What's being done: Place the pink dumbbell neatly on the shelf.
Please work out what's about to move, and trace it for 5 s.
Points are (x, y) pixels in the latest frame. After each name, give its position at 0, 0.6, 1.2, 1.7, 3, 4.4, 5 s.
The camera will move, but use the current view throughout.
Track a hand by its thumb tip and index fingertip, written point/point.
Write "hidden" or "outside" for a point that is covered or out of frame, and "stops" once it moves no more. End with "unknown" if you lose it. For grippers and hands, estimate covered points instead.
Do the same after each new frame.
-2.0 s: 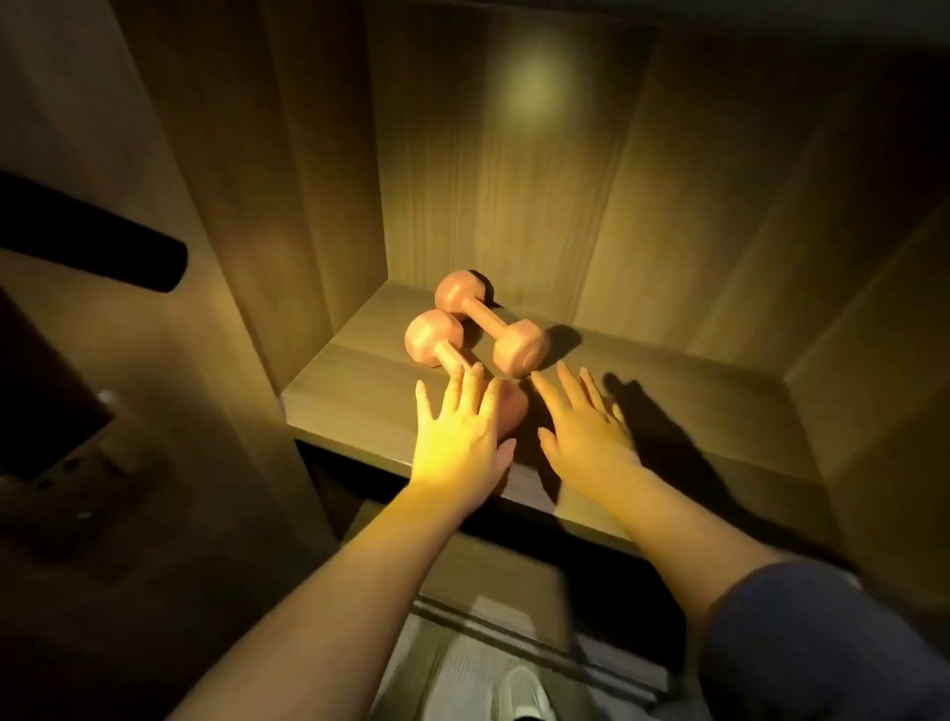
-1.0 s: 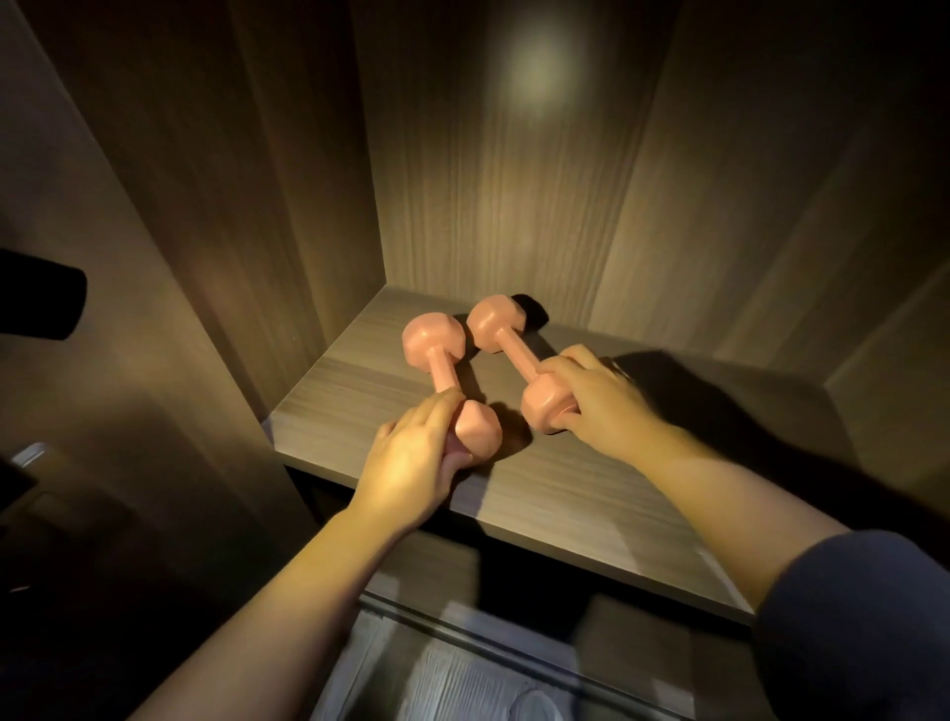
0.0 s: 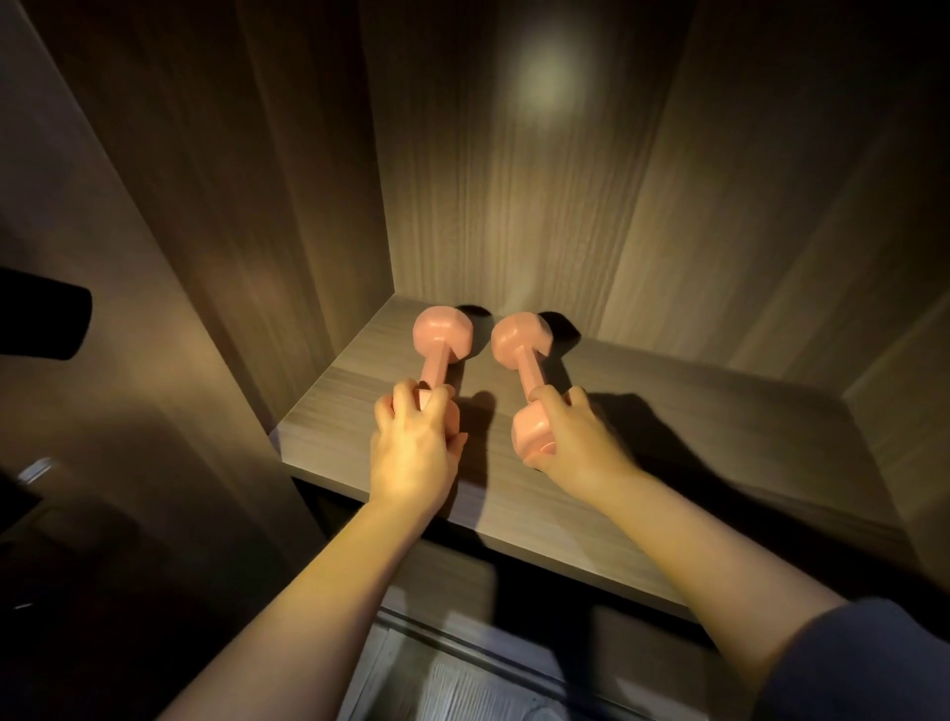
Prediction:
pink dumbbell: (435, 369) (410, 333) (389, 312) stops
pink dumbbell: (531, 376) (522, 361) (510, 349) (508, 345) (491, 343) (438, 319) (436, 317)
left hand: (458, 433)/(443, 385) (421, 382)/(392, 338) (394, 351)/(379, 313) (385, 342)/(373, 310) (487, 404)/(484, 350) (443, 369)/(422, 328) (428, 348)/(352, 335)
right hand: (535, 455)/(531, 384) (516, 437)/(519, 370) (510, 423)/(502, 366) (507, 420)/(499, 362) (498, 411)/(510, 369) (504, 426)/(507, 387) (505, 427)/(508, 388)

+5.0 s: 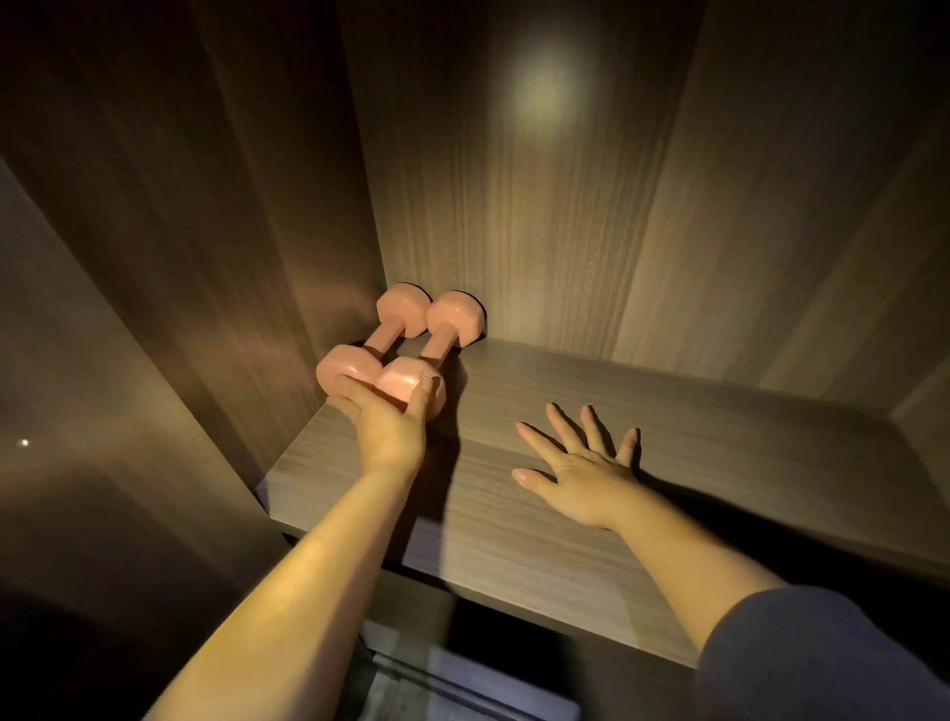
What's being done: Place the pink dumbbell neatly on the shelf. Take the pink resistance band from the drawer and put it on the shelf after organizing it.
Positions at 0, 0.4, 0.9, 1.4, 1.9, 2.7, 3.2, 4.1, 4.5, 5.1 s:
left hand: (428, 382)/(346, 370) (426, 385)/(357, 378) (426, 397)/(343, 376) (453, 464)/(395, 403) (756, 574)/(716, 475) unknown
right hand: (516, 465)/(518, 420) (516, 464)/(518, 419) (518, 467)/(519, 422) (589, 485)/(591, 428) (862, 564)/(854, 540) unknown

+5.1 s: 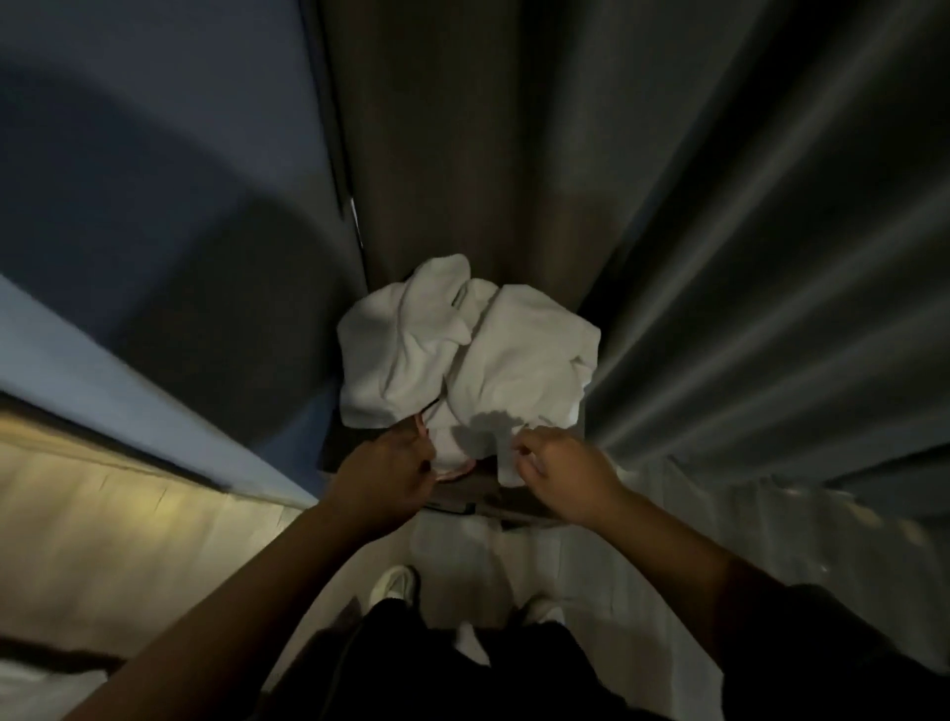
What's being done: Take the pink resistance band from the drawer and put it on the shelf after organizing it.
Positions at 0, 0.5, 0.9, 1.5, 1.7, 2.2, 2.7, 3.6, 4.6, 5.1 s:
wooden drawer with black handle: (460, 510) (460, 510) (460, 510) (442, 511) (434, 530) (440, 543) (435, 563) (433, 581) (426, 566) (426, 566)
pink resistance band with heart handles: hidden hidden hidden hidden hidden (452, 574) (452, 574) (452, 574) (444, 590) (537, 675)
pink resistance band with heart handles: hidden hidden hidden hidden hidden hidden (445, 536) (445, 536) (452, 541) (487, 558)
left hand: (434, 465)/(432, 456) (481, 568)/(468, 552) (430, 555)/(421, 516) (426, 540)/(433, 505) (416, 575)/(425, 533) (421, 594)/(413, 551) (420, 622)/(420, 599) (412, 667)/(413, 632) (448, 559)/(453, 564) (446, 590)/(454, 578)
right hand: (515, 454)/(515, 453) (532, 522)/(531, 518) (469, 552)/(452, 534) (466, 554)/(455, 542) (464, 586)/(450, 573) (471, 592)/(460, 562) (468, 635)/(463, 625) (461, 672)/(454, 656) (464, 530)/(461, 529) (475, 541)/(479, 557)

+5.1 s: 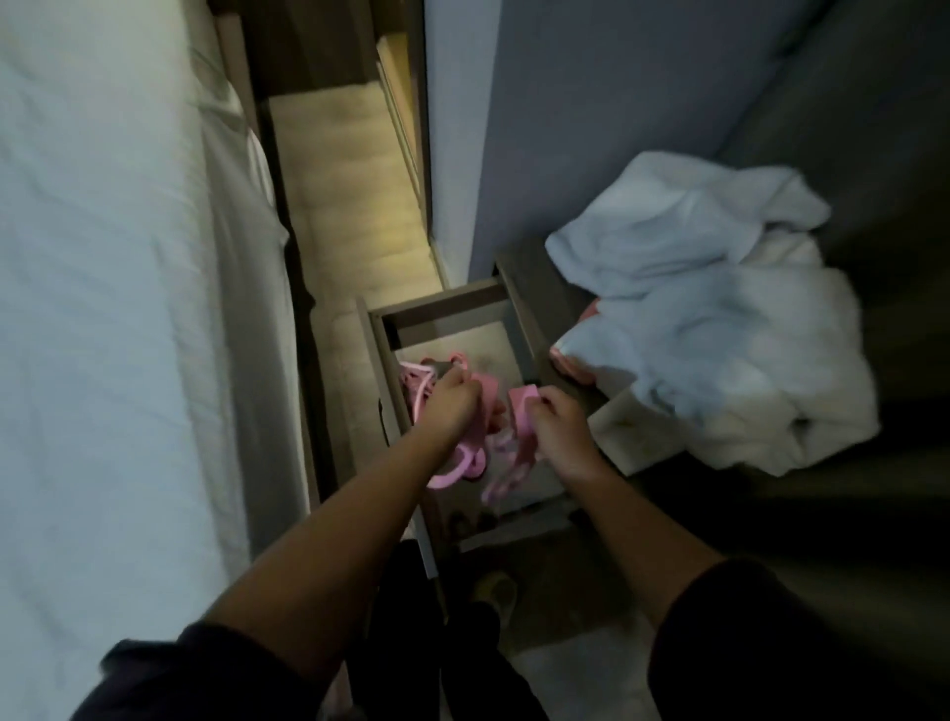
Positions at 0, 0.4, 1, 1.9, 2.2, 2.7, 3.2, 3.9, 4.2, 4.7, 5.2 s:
pink resistance band with heart handles: (478, 398) (398, 310) outside outside outside outside outside outside outside outside outside
pink resistance band with heart handles: (524, 406) (557, 327) outside outside outside outside outside outside outside outside outside
left hand: (471, 389)/(486, 390) (449, 303)/(465, 307) outside outside outside outside outside outside outside outside outside
right hand: (528, 401)/(516, 411) (551, 326)/(537, 330) outside outside outside outside outside outside outside outside outside

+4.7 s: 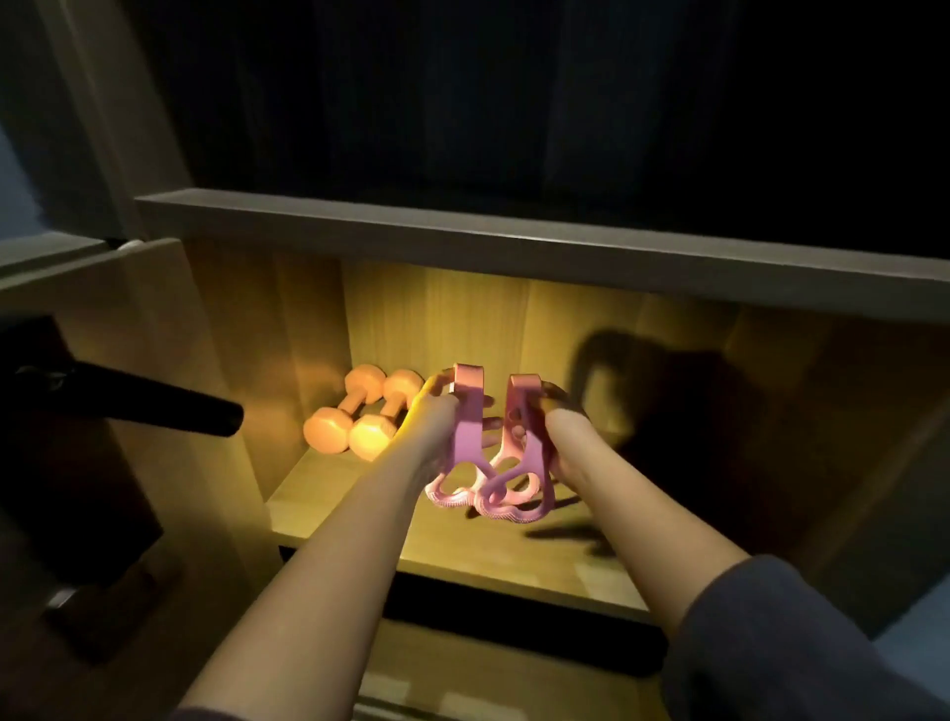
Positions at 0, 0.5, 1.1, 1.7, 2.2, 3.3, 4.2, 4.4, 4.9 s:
pink resistance band with heart handles: (468, 382) (473, 505) (465, 523) (461, 519) (461, 519) (461, 519) (382, 661) (376, 695) (453, 679)
pink resistance band with heart handles: (525, 391) (536, 514) (548, 543) (532, 539) (493, 525) (464, 516) (380, 639) (376, 669) (455, 645)
left hand: (469, 402)/(471, 384) (477, 514)/(477, 505) (453, 550)/(448, 538) (517, 554)/(517, 573) (475, 546)/(472, 561) (472, 530)/(447, 519) (395, 680)/(384, 641) (382, 707)/(377, 668) (480, 649)/(459, 606)
right hand: (529, 398)/(511, 416) (532, 499)/(516, 516) (555, 556)/(554, 560) (536, 541)/(530, 538) (529, 471)/(533, 465) (483, 479)/(491, 466) (509, 520)/(508, 513) (531, 515)/(524, 514) (515, 476)/(489, 438)

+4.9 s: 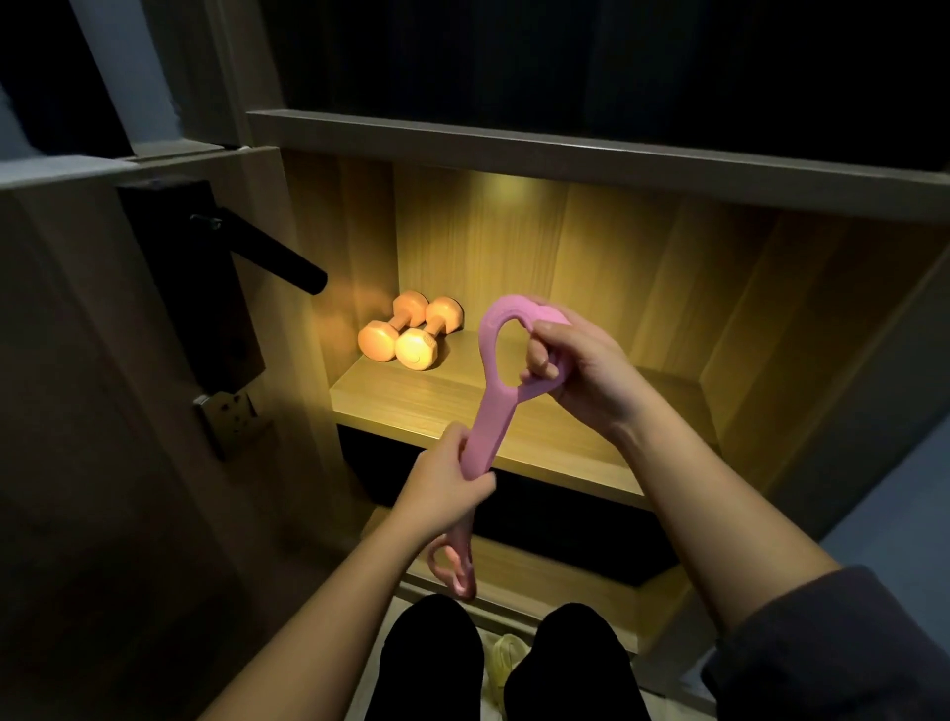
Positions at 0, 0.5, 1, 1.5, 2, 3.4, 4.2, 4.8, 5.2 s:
pink resistance band with heart handles: (473, 465) (467, 489) (446, 502) (460, 488) (454, 493) (449, 464) (482, 456) (502, 458) (517, 471)
pink resistance band with heart handles: (477, 458) (468, 483) (449, 496) (463, 482) (456, 487) (453, 456) (484, 450) (503, 452) (518, 466)
left hand: (495, 475)/(481, 447) (514, 423)/(504, 384) (509, 430)/(504, 388) (514, 431)/(503, 421) (514, 419)/(500, 417) (489, 430)/(477, 417) (446, 494)/(424, 475) (436, 514)/(412, 500) (403, 508)/(397, 515)
right hand: (529, 327)/(512, 305) (527, 369)/(527, 365) (530, 374)/(524, 371) (505, 348)/(511, 362) (518, 352)/(519, 358) (535, 335)/(531, 344) (616, 368)/(622, 383) (636, 375)/(641, 391) (656, 404)/(665, 422)

